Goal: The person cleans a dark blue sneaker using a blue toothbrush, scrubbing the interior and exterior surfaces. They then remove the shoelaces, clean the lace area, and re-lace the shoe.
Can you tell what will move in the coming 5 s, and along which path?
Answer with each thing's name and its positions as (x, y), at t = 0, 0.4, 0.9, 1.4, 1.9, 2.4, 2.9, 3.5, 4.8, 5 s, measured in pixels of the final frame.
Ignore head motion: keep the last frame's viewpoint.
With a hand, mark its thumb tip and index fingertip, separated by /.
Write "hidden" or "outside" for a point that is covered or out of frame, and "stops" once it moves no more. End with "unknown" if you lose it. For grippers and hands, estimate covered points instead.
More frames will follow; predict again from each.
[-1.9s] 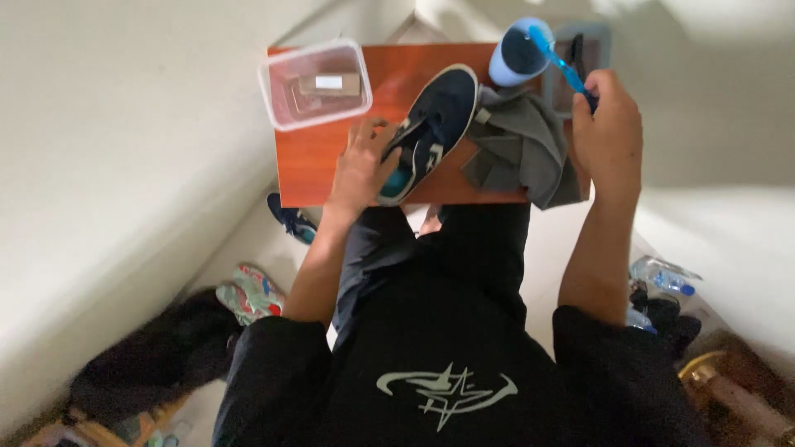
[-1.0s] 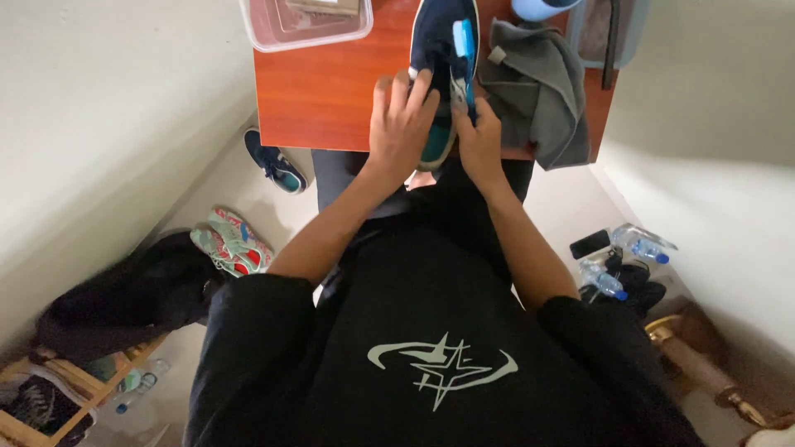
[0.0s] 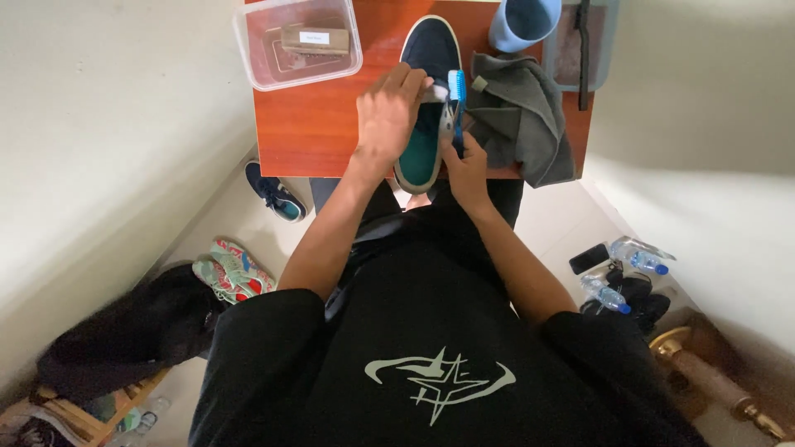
blue toothbrush: (458, 112) (462, 101) (454, 126) (435, 127) (433, 126) (434, 130) (443, 127) (439, 123) (435, 169) (438, 144)
left hand: (429, 77)/(415, 89) (418, 105)/(419, 104) (408, 133)/(409, 141) (410, 138)/(408, 138) (411, 140)/(409, 147) (411, 141)/(404, 151) (415, 140)/(413, 144) (420, 138)/(422, 131) (415, 141)/(408, 152) (413, 140)/(408, 151)
right hand: (443, 139)/(448, 156) (474, 130)/(450, 143) (472, 146)/(473, 138) (450, 159)/(448, 157) (448, 144)/(455, 158) (449, 146)/(447, 138) (455, 166)/(454, 136) (449, 151)/(451, 135) (456, 192)/(446, 173) (451, 171)/(447, 145)

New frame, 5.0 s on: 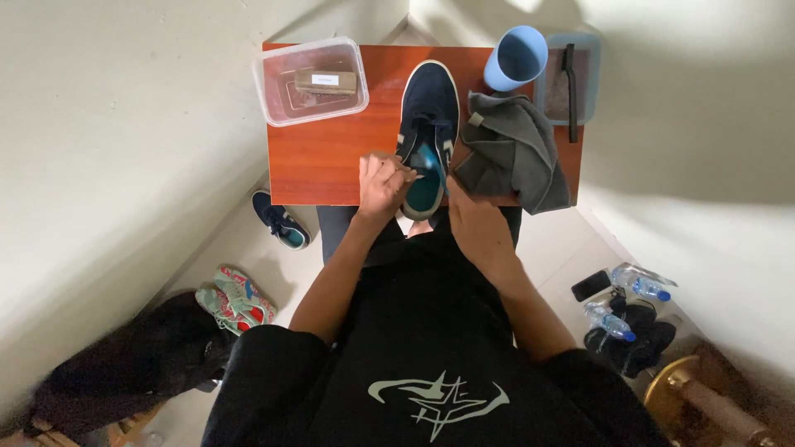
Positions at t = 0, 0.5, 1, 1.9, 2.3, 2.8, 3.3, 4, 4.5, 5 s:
blue toothbrush: (439, 171) (492, 178) (537, 73) stops
dark blue shoelace: (426, 119) (426, 119) (426, 119) (419, 128) (407, 121) (398, 127) (403, 126) (357, 150) (370, 154) (375, 153)
left hand: (415, 168)/(411, 178) (421, 174)/(407, 174) (389, 149)/(407, 134) (419, 139)/(418, 130) (401, 112)/(403, 125) (388, 110)/(393, 135) (401, 130)/(398, 136) (335, 72)/(345, 109) (374, 103)/(370, 119) (393, 114)/(396, 119)
right hand: (452, 196)/(447, 172) (498, 206)/(495, 191) (551, 87)/(557, 101) (436, 155)/(430, 139) (441, 146)/(440, 144) (433, 144)/(439, 145) (430, 141)/(457, 147) (455, 149)/(462, 128) (439, 138)/(458, 140) (474, 124)/(466, 116)

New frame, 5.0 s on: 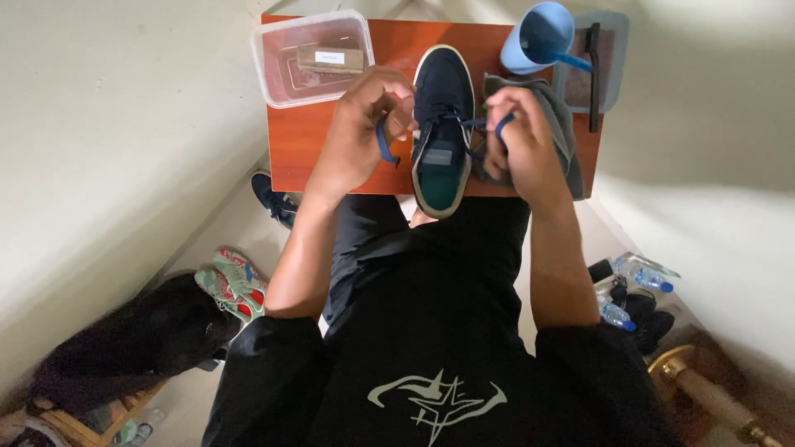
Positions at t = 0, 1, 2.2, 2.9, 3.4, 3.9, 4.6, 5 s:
dark blue shoelace: (388, 143) (481, 123) (399, 97) (414, 110) (425, 112) (450, 143) (457, 88) (447, 88)
left hand: (410, 101)/(413, 107) (417, 94)/(421, 91) (378, 65)/(386, 68) (364, 55)/(375, 61) (376, 67)/(401, 58) (414, 106)/(430, 99) (457, 199)/(451, 170) (422, 175)/(414, 156)
right hand: (495, 112)/(487, 104) (575, 148)/(554, 127) (442, 164)/(439, 158) (455, 162)/(448, 167) (444, 172)/(433, 157) (425, 193)/(424, 203) (454, 126)/(455, 121) (440, 129)/(440, 125)

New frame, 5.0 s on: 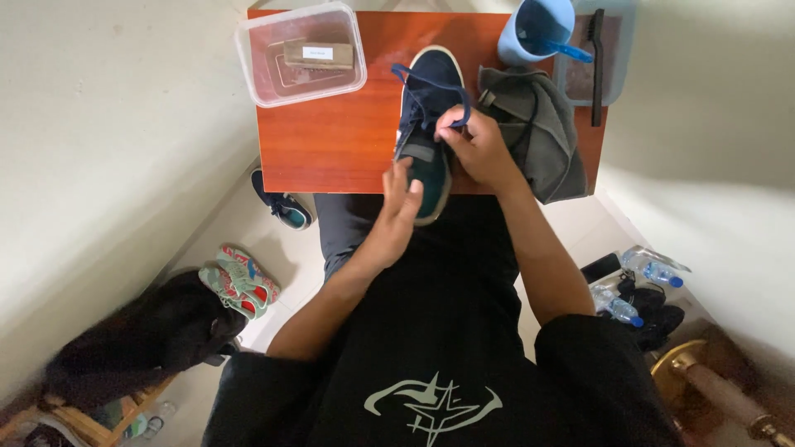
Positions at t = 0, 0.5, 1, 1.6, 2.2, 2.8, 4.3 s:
dark blue sneaker: (427, 133) (406, 139) stops
dark blue shoelace: (445, 87) (425, 82) (396, 87) (399, 84) (389, 87) (391, 87) (382, 90)
left hand: (417, 180)/(411, 159) (393, 159)/(406, 151) (400, 162)/(401, 151) (402, 162)/(408, 154) (396, 162)/(400, 156) (397, 163)/(397, 157) (396, 164)/(393, 162)
right hand: (437, 130)/(438, 125) (414, 113)/(413, 110) (400, 120)/(401, 120) (403, 117)/(403, 118) (403, 120)/(408, 125) (405, 125)/(410, 131) (416, 118)/(428, 123)

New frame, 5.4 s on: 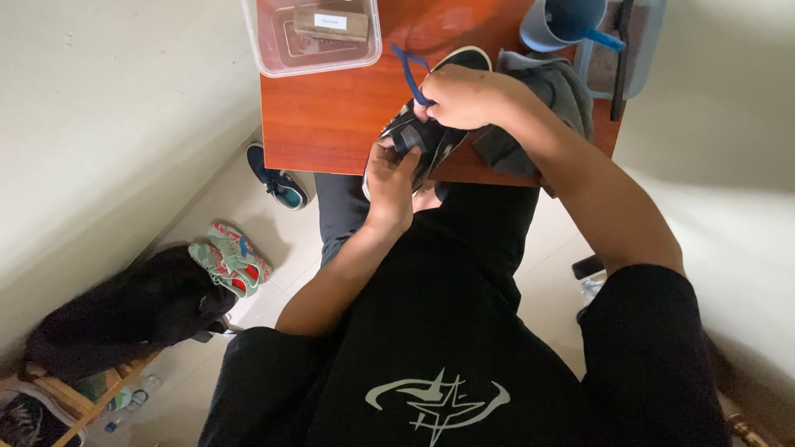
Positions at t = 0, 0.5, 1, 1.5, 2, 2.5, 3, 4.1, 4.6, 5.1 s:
dark blue shoelace: (411, 77) (440, 63) (421, 69) (414, 69) (386, 77) (393, 86) (416, 76) (460, 154) (429, 117) (448, 166)
left hand: (414, 149)/(403, 141) (407, 145)/(398, 142) (414, 150)/(402, 148) (413, 149)/(398, 146) (414, 152)/(401, 150) (414, 151)/(399, 150) (409, 151)/(394, 148) (412, 150)/(401, 145) (419, 143)/(395, 126) (400, 124)/(385, 132)
right hand: (430, 109)/(438, 127) (433, 132)/(434, 94) (435, 134)/(439, 130) (436, 133)/(439, 133) (413, 116)/(427, 121) (435, 123)/(440, 128) (432, 141)/(443, 137) (521, 222)/(529, 230) (431, 137)/(445, 130) (484, 179)/(494, 196)

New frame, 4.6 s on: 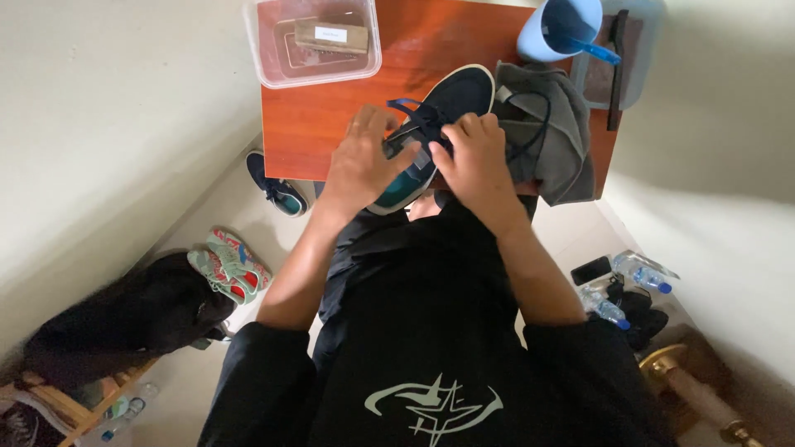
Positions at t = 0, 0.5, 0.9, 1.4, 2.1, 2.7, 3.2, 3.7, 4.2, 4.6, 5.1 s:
dark blue shoelace: (429, 124) (447, 172) (432, 125) (464, 158) (437, 135) (428, 131) (424, 124) (437, 136) (428, 133) (435, 140) (446, 151)
left hand: (418, 150)/(394, 133) (399, 131)/(385, 138) (398, 130)/(387, 139) (388, 131)/(376, 142) (410, 131)/(410, 137) (421, 127)/(401, 137) (423, 122)/(412, 134) (420, 127)/(429, 131) (425, 134)/(410, 135) (420, 127)/(397, 139) (431, 133)/(413, 152)
right hand: (431, 143)/(444, 137) (483, 185)/(493, 202) (421, 154)/(439, 153) (529, 179)/(524, 174) (447, 147)/(441, 148) (426, 150)/(426, 140) (421, 148)/(428, 153) (449, 140)/(443, 155) (434, 145)/(423, 141) (440, 138)/(436, 153) (454, 147)/(475, 158)

